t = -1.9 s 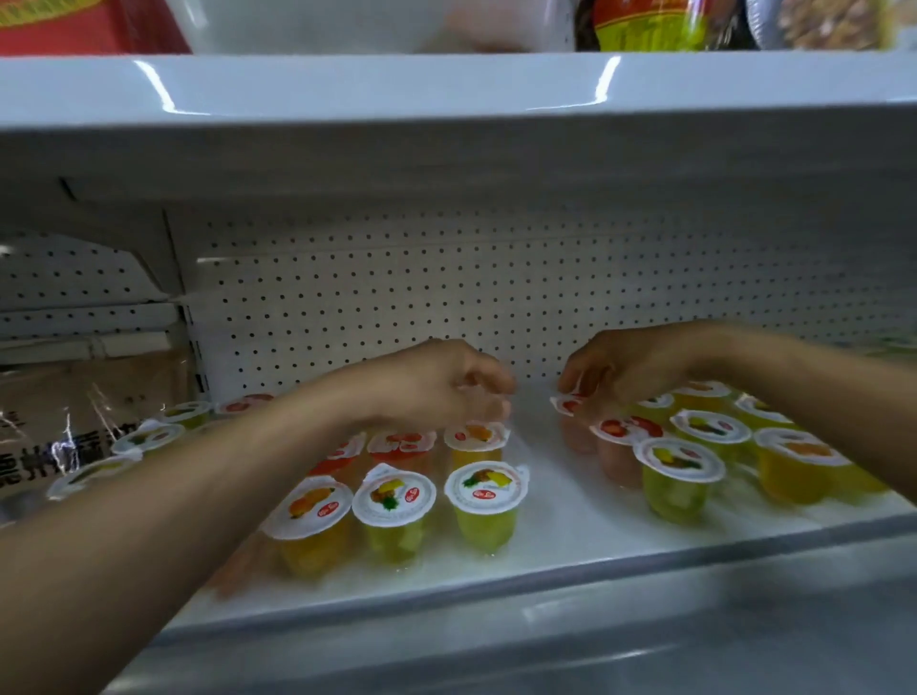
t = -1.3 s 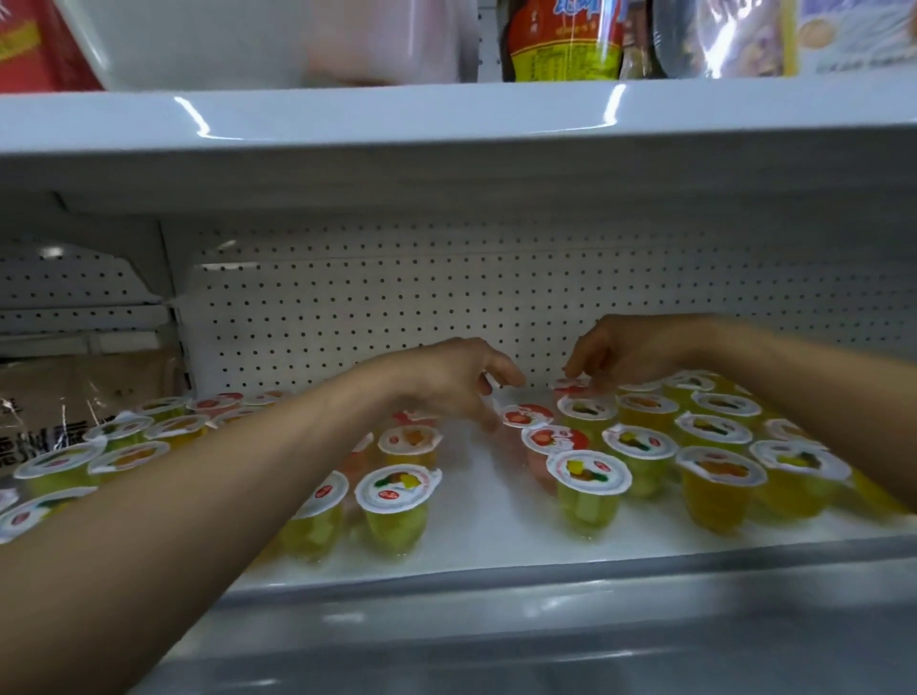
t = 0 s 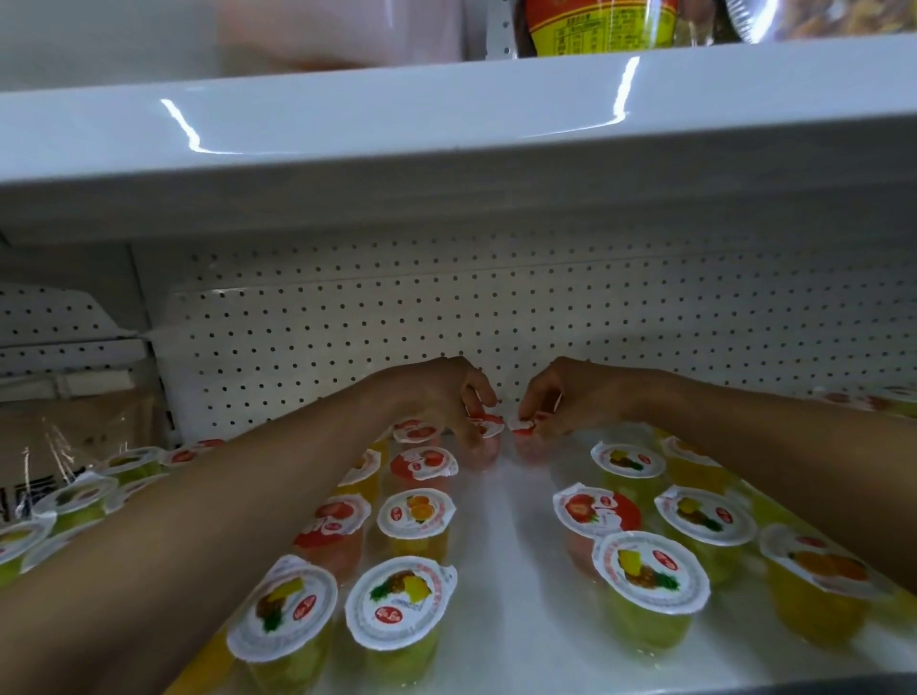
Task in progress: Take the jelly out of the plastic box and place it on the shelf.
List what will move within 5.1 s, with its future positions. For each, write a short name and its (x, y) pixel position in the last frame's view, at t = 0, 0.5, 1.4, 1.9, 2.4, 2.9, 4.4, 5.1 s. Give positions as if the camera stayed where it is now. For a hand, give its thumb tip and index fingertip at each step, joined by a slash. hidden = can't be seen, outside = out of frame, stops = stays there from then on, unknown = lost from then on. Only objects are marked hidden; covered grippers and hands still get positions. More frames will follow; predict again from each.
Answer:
red jelly cup: (592, 523) (592, 523) (561, 504) (498, 479) (498, 474) (491, 468) (502, 473) (502, 473)
green jelly cup: (628, 470) (628, 470) (615, 477) (558, 472) (553, 470) (544, 467) (550, 456) (550, 456)
green jelly cup: (649, 589) (649, 589) (649, 589) (649, 589) (649, 589) (649, 589) (511, 539) (493, 528)
green jelly cup: (705, 530) (705, 530) (705, 530) (705, 530) (705, 530) (705, 530) (655, 538) (577, 520)
left hand: (479, 453)/(492, 407) (481, 452)/(494, 425) (564, 526)/(583, 465) (514, 492)/(500, 434) (513, 476)/(476, 447) (504, 473)/(470, 433) (522, 532)/(526, 492) (498, 526)/(496, 488)
right hand: (528, 438)/(519, 424) (523, 444)/(522, 424) (615, 484)/(596, 457) (558, 479)/(560, 458) (558, 477)/(555, 453) (550, 471)/(545, 448) (664, 550)/(636, 511) (583, 530)/(598, 514)

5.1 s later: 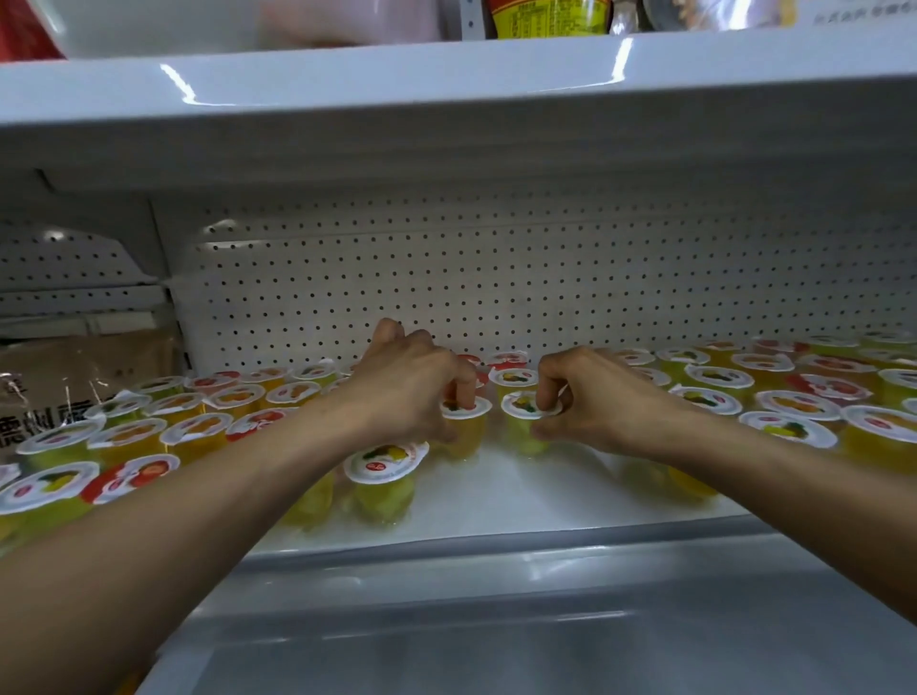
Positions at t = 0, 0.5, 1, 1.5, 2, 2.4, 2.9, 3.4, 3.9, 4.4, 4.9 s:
orange jelly cup: (692, 481) (692, 481) (692, 481) (700, 455) (606, 458) (500, 465) (463, 462) (458, 462) (461, 461) hidden hidden
green jelly cup: (772, 466) (772, 466) (772, 466) (791, 450) (726, 453) (606, 463) (535, 461) (540, 458) stops
green jelly cup: hidden hidden hidden (703, 414) (703, 414) (703, 414) (703, 414) (703, 414) (703, 414) (712, 413) (666, 431)
left hand: (466, 426)/(465, 397) (458, 426)/(463, 394) (530, 397)/(520, 382) (776, 500)/(720, 425) (646, 479)/(624, 433) (528, 503)/(510, 454) (487, 500)/(466, 446) (484, 481)/(459, 425) (489, 481)/(457, 427) (659, 456)/(603, 403) (570, 470)/(552, 413)
right hand: (532, 427)/(544, 413) (524, 425)/(534, 406) (647, 381)/(627, 369) (776, 470)/(757, 422) (718, 477)/(704, 438) (602, 483)/(587, 444) (530, 485)/(528, 443) (533, 485)/(533, 442) (528, 486)/(535, 441) (696, 429)/(686, 382) (668, 442)/(649, 414)

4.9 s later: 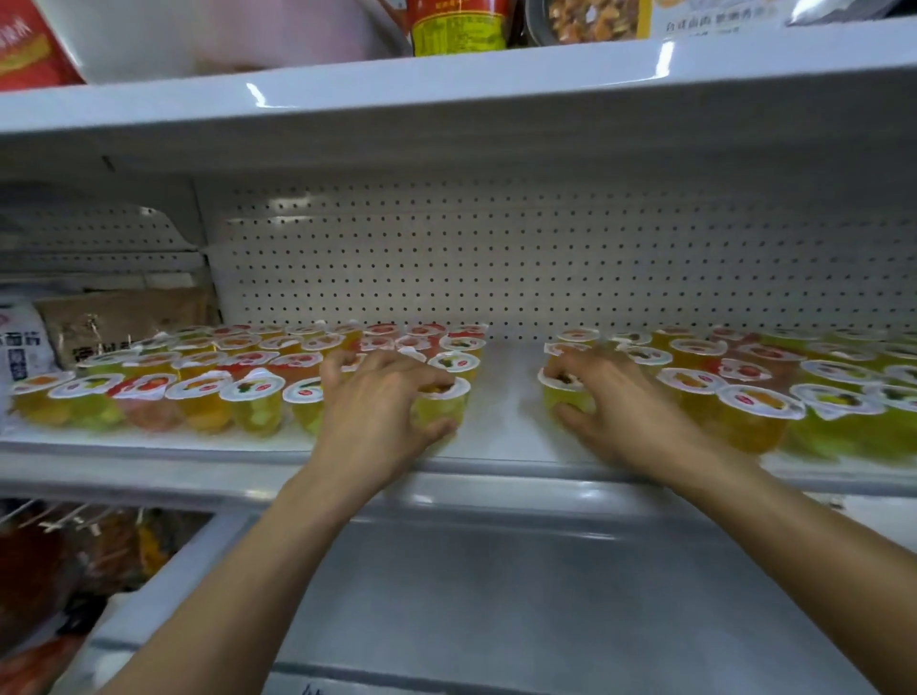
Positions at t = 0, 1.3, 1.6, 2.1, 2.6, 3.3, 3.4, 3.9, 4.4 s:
green jelly cup: (566, 394) (503, 406) stops
orange jelly cup: (576, 337) (576, 337) (580, 337) (510, 341) stops
orange jelly cup: (565, 350) (565, 350) (565, 350) (565, 350) (566, 360) (509, 357) stops
left hand: (460, 412)/(455, 367) (466, 302)/(476, 306) (489, 328)/(473, 328) (477, 336)/(476, 327) (477, 321)/(479, 326) (468, 344)/(475, 338) (471, 342)/(476, 338) (470, 346)/(477, 342) (470, 347)/(475, 348)
right hand: (556, 401)/(547, 377) (561, 324)/(588, 315) (558, 342)/(572, 313) (493, 333)/(500, 317) (535, 348)/(541, 334) (496, 357)/(504, 341) (493, 355)/(504, 340) (560, 351)/(559, 331) (621, 366)/(614, 347)

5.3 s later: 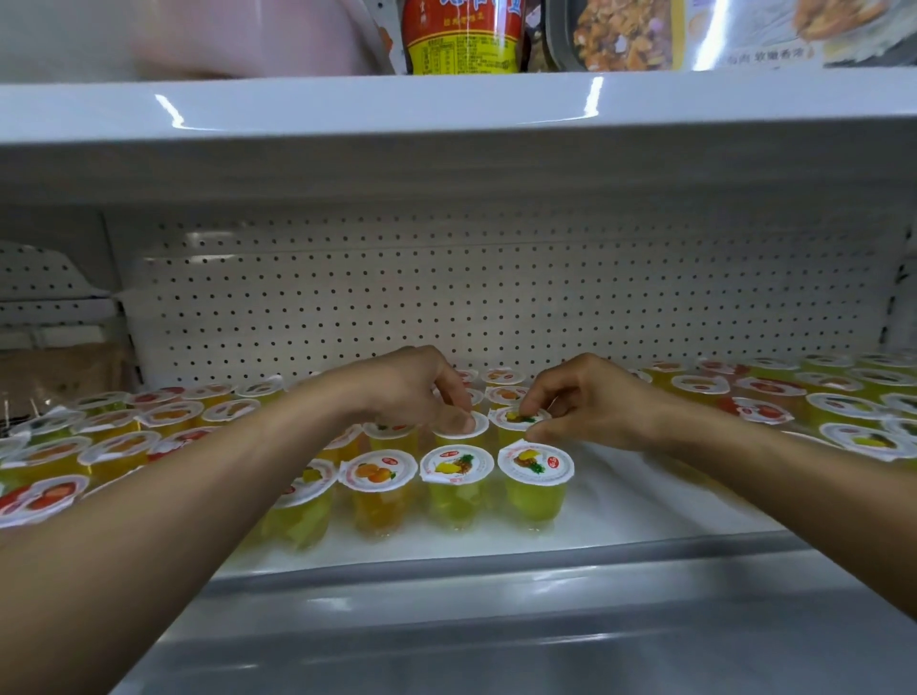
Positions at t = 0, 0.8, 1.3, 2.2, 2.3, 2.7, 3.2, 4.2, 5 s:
green jelly cup: hidden (636, 383) (607, 383) (555, 380) (556, 381) (560, 380) hidden hidden hidden
orange jelly cup: hidden (666, 371) (653, 375) (598, 380) (601, 380) (609, 376) stops
orange jelly cup: hidden (700, 393) (700, 393) (700, 393) (700, 393) (700, 393) (703, 392) (572, 406) (571, 406)
red jelly cup: hidden (775, 391) (775, 391) (775, 391) (775, 391) (775, 391) (758, 388) (626, 403) (626, 402)
left hand: (476, 424)/(471, 416) (626, 378)/(624, 358) (605, 394)/(607, 373) (552, 394)/(556, 370) (560, 392)/(561, 362) (672, 374)/(669, 353) (705, 405)/(710, 375) (587, 416)/(578, 388) (566, 411)/(572, 386)
right hand: (522, 439)/(523, 423) (672, 362)/(659, 352) (647, 381)/(633, 365) (590, 387)/(582, 372) (589, 381)/(581, 365) (722, 373)/(701, 354) (760, 404)/(733, 376) (619, 418)/(615, 394) (624, 408)/(614, 386)

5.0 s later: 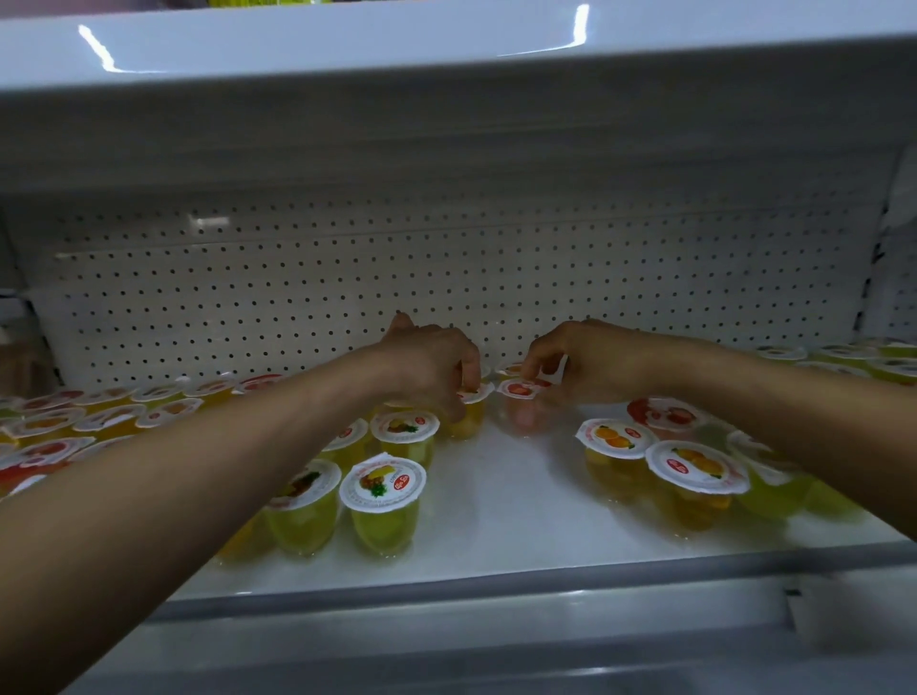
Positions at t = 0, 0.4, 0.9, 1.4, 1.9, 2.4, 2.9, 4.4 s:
orange jelly cup: (466, 410) (468, 436) hidden hidden hidden hidden hidden hidden
orange jelly cup: (616, 454) (615, 456) (533, 447) (465, 439) (468, 438) (470, 447) (470, 447) hidden
red jelly cup: (666, 420) (650, 421) (629, 422) (537, 433) (535, 436) (545, 425) stops
orange jelly cup: (696, 486) (696, 486) (696, 486) (696, 486) (696, 486) (696, 486) (686, 487) (483, 483)
green jelly cup: (771, 479) (771, 479) (771, 479) (771, 479) (771, 479) (771, 479) (763, 476) (552, 476)
left hand: (467, 415)/(476, 387) (623, 464)/(628, 416) (541, 459)/(547, 422) (472, 441)/(476, 411) (481, 436)/(475, 412) (528, 424)/(514, 397) (749, 554)/(701, 445) (509, 524)/(482, 458)
right hand: (521, 412)/(520, 386) (632, 419)/(632, 420) (625, 433)/(619, 419) (527, 429)/(535, 419) (518, 429)/(531, 420) (553, 399)/(550, 380) (747, 501)/(737, 431) (553, 515)/(539, 458)

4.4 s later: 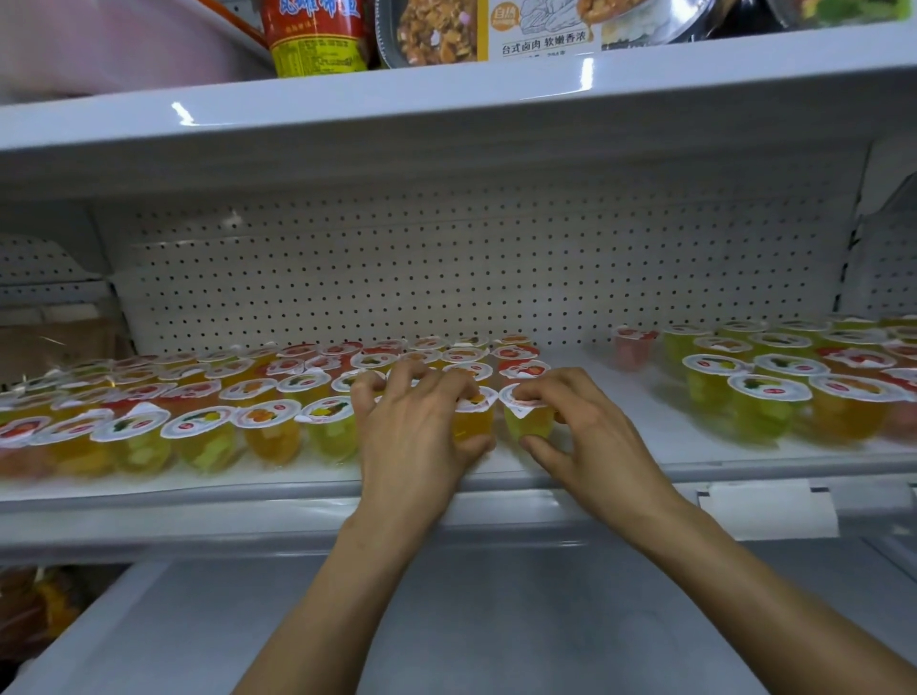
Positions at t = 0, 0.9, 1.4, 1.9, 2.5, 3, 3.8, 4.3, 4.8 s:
green jelly cup: (765, 406) (765, 406) (765, 406) (765, 406) (699, 409) (599, 417) (577, 414) (567, 425) (567, 425)
orange jelly cup: (851, 406) (851, 406) (851, 406) (851, 406) (811, 408) (720, 414) (662, 412) stops
green jelly cup: (712, 378) (712, 378) (712, 378) (712, 378) (712, 378) (712, 378) (716, 381) (718, 383) (617, 369)
green jelly cup: (789, 368) (789, 368) (789, 368) (789, 368) (789, 368) (789, 368) (789, 368) (794, 380) (698, 378)
left hand: (491, 446)/(471, 394) (484, 435)/(464, 395) (542, 421)/(520, 385) (827, 419)/(765, 348) (742, 421)/(696, 381) (656, 427)/(616, 393) (679, 418)/(614, 365) (750, 384)/(719, 358) (621, 385)/(632, 360)
right hand: (525, 438)/(514, 394) (519, 438)/(511, 392) (564, 440)/(559, 397) (831, 425)/(821, 371) (824, 427)/(807, 401) (720, 425)/(739, 405) (692, 417)/(695, 381) (781, 379)/(770, 352) (697, 388)/(699, 372)

